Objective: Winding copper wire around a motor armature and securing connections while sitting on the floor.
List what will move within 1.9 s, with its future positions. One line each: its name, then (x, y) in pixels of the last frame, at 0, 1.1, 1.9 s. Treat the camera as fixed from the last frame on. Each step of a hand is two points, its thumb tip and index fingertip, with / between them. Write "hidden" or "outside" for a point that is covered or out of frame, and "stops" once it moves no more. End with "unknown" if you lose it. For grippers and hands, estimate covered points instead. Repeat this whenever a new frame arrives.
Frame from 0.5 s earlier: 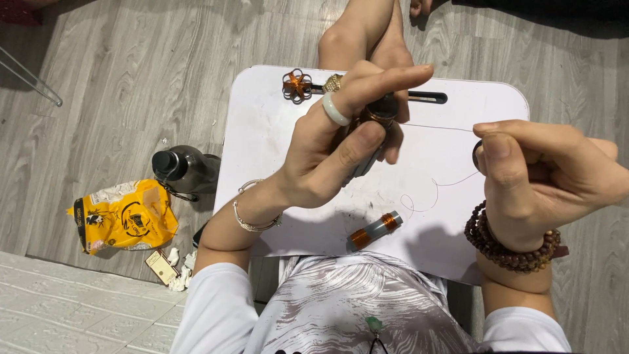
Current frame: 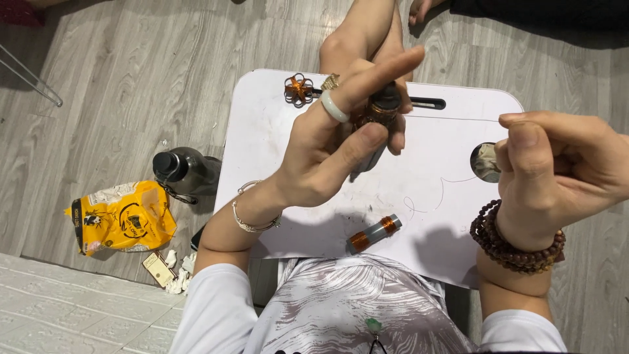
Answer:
dark motor armature: (374, 128) (357, 141) (368, 139)
thin copper wire strand: (499, 121) (461, 126) (452, 111)
left hand: (382, 124)/(406, 62) (364, 157)/(398, 121) (370, 116)/(412, 85)
right hand: (527, 122)/(524, 124) (475, 126)/(477, 123) (465, 112)/(465, 109)

